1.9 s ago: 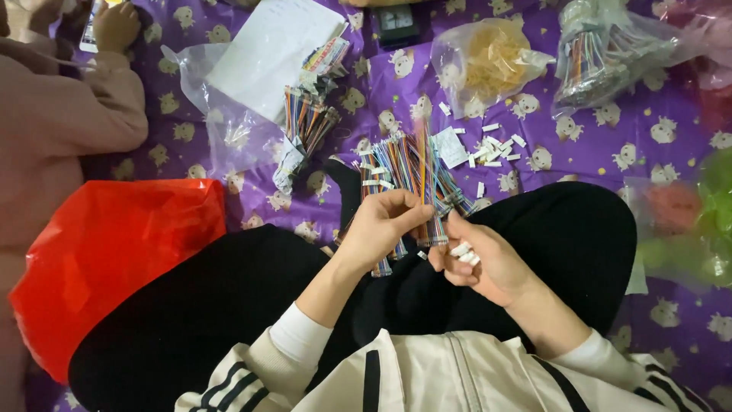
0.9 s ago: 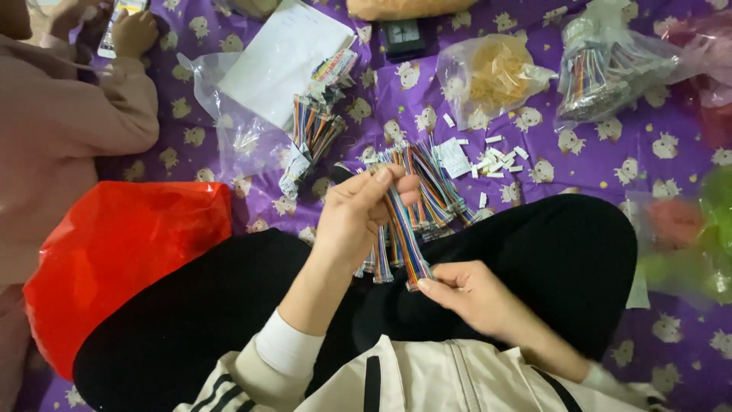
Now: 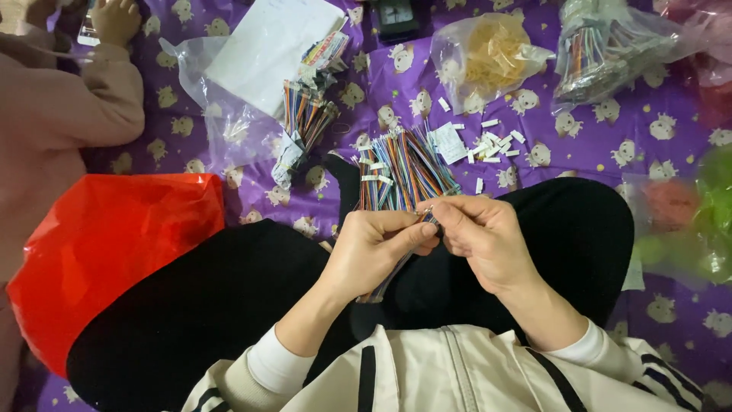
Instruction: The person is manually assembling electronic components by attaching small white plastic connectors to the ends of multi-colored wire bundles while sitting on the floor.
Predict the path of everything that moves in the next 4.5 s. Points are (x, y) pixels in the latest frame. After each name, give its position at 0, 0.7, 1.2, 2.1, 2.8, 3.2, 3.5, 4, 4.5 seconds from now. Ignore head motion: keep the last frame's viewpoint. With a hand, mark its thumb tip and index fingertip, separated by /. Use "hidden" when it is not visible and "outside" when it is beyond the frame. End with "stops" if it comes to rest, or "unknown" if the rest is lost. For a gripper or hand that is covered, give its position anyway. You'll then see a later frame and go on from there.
multicolored wire bundle: (399, 259) (398, 261) (401, 268) (402, 269) (403, 260) (398, 269) (379, 264) (382, 270) (370, 273)
small white plastic connector: hidden hidden hidden hidden hidden hidden (429, 218) (420, 234) (435, 245)
left hand: (432, 229)/(435, 236) (429, 230)/(436, 233) (427, 235)/(435, 242) (430, 235)/(438, 242) (439, 236)/(446, 233) (427, 229)/(438, 239) (408, 224)/(415, 231) (422, 253)/(429, 256) (413, 258)/(415, 266)
right hand: (439, 206)/(423, 206) (440, 214)/(426, 208) (436, 211)/(427, 218) (430, 204)/(421, 225) (438, 199)/(419, 217) (425, 197)/(437, 249) (444, 228)/(419, 204) (434, 246)/(421, 231) (443, 244)/(430, 236)

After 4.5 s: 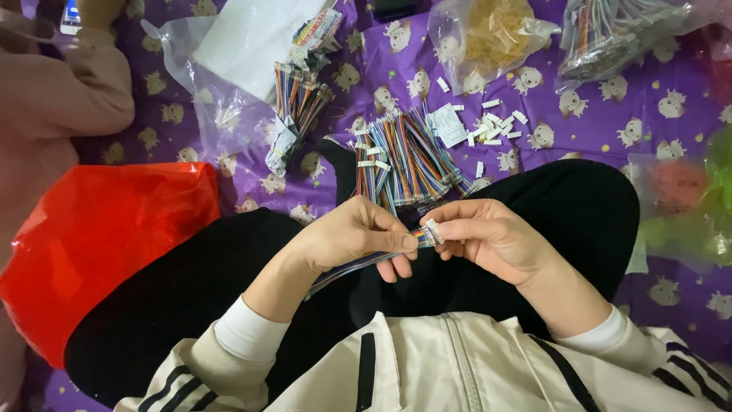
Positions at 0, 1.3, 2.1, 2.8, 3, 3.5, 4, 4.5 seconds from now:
multicolored wire bundle: (369, 260) (364, 261) (366, 264) (369, 260) (370, 255) (365, 245) (358, 236) (359, 245)
handful of white plastic connectors: hidden (461, 225) (456, 229) (459, 223) (456, 227) (455, 226) (451, 226) (444, 232)
small white plastic connector: (435, 231) (426, 231) (423, 231) (428, 224) (426, 225) (424, 223) stops
left hand: (413, 245)/(415, 253) (410, 245)/(410, 255) (408, 238)/(414, 248) (404, 244)/(411, 256) (404, 239)/(409, 255) (408, 236)/(409, 251) (396, 236)/(390, 245) (400, 239)/(392, 250)
right hand: (444, 230)/(430, 222) (432, 234)/(427, 223) (425, 234)/(421, 228) (430, 229)/(426, 223) (425, 233)/(423, 226) (425, 229)/(423, 224) (423, 227)/(419, 222) (421, 226)/(414, 222)

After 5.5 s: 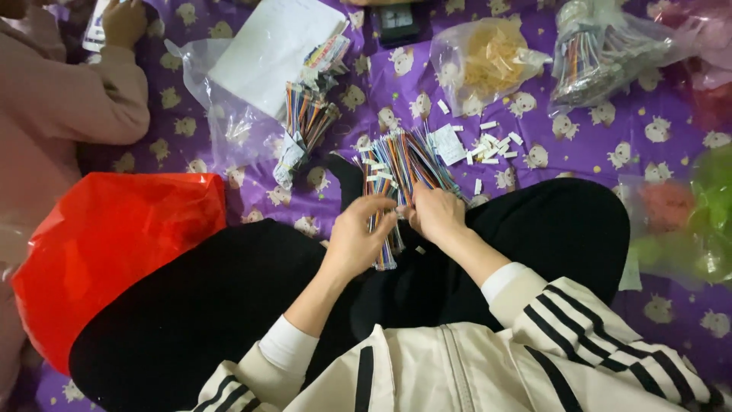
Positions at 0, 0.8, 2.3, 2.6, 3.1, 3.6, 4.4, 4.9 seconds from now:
multicolored wire bundle: (409, 174) (403, 174) (403, 260) (399, 271) (396, 269) (397, 264) (373, 279) (366, 281)
handful of white plastic connectors: hidden (437, 242) hidden hidden hidden hidden hidden (464, 267)
left hand: (393, 217)/(397, 205) (428, 198)/(424, 215) (436, 220)/(426, 241) (439, 233)/(429, 255) (429, 233)/(432, 248) (429, 226)/(434, 226) (414, 263)/(418, 269) (409, 267)/(411, 275)
right hand: (404, 211)/(418, 204) (431, 230)/(422, 231) (414, 207)/(420, 232) (418, 200)/(419, 223) (435, 201)/(424, 223) (427, 200)/(417, 209) (429, 259)/(419, 244) (440, 255)/(427, 246)

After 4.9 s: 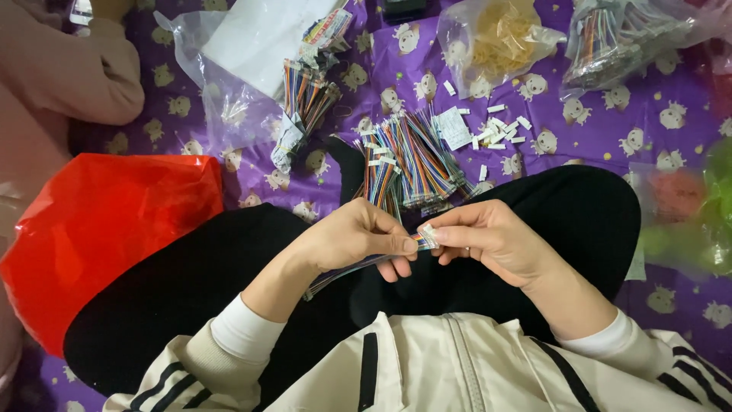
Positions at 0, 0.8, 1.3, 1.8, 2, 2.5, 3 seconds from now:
handful of white plastic connectors: (467, 250) hidden hidden hidden (458, 237) (457, 239) (456, 244)
right hand: (443, 238)/(429, 228) (440, 239)/(429, 227) (433, 235)/(425, 230) (428, 239)/(422, 234) (427, 241)/(421, 233) (423, 237)/(420, 233) (421, 242)/(419, 240)

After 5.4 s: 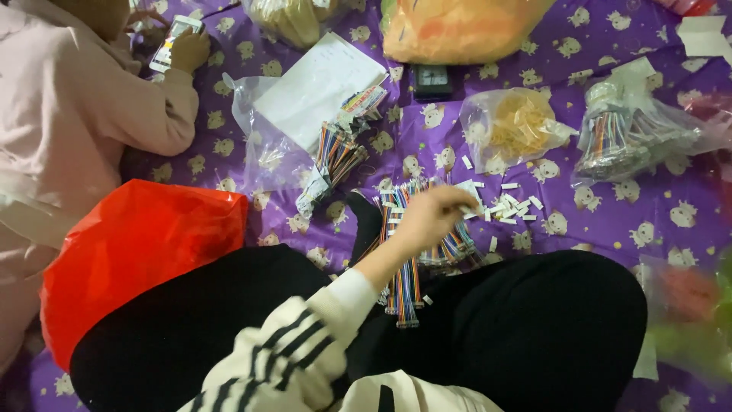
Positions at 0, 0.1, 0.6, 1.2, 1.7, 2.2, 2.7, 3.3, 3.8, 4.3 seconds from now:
multicolored wire bundle: hidden hidden (454, 222) (446, 222) (429, 253) (452, 239) (453, 221) (433, 302) (428, 305) (424, 305)
left hand: (460, 208)/(471, 207) (446, 207)/(458, 195) (434, 265)/(461, 259) (456, 268)/(470, 271) (418, 211)/(436, 214) (451, 261)/(451, 269) (466, 268)/(471, 268) (478, 275)/(477, 283) (467, 270)/(472, 280) (467, 274)/(472, 282)

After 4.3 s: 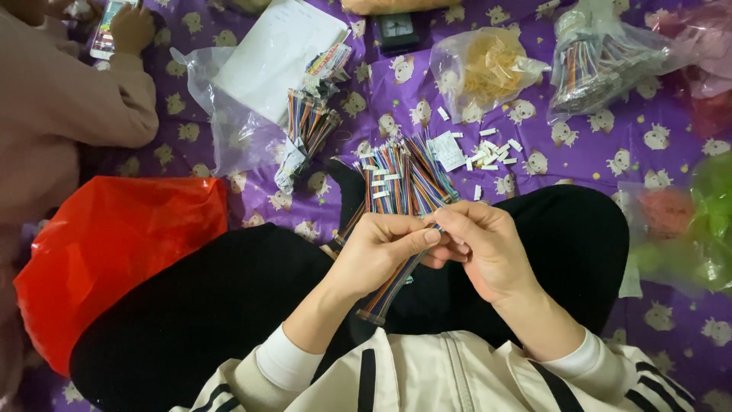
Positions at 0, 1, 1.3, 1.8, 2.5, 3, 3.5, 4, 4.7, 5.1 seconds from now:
multicolored wire bundle: (401, 270) (385, 268) (383, 271) (394, 271) (382, 277) (384, 279) (386, 281) (383, 282) (376, 292) (373, 293)
small white plastic connector: hidden (445, 230) (445, 231) (443, 234) (439, 238) (444, 243) (450, 248) (455, 253) (437, 259) (434, 263)
left hand: (439, 234)/(446, 241) (417, 229)/(426, 236) (417, 233)/(423, 242) (427, 239)/(434, 243) (415, 241)/(423, 246) (421, 253)/(426, 258) (425, 255)/(430, 259) (419, 251)/(424, 256) (420, 277)/(421, 283) (420, 279)/(419, 285)
right hand: (443, 209)/(457, 236) (442, 240)/(429, 192) (438, 240)/(425, 215) (441, 221)/(431, 221) (442, 243)/(426, 198) (442, 232)/(425, 231) (445, 234)/(428, 232) (455, 249)/(433, 217) (448, 260)/(434, 253) (445, 265)/(431, 256)

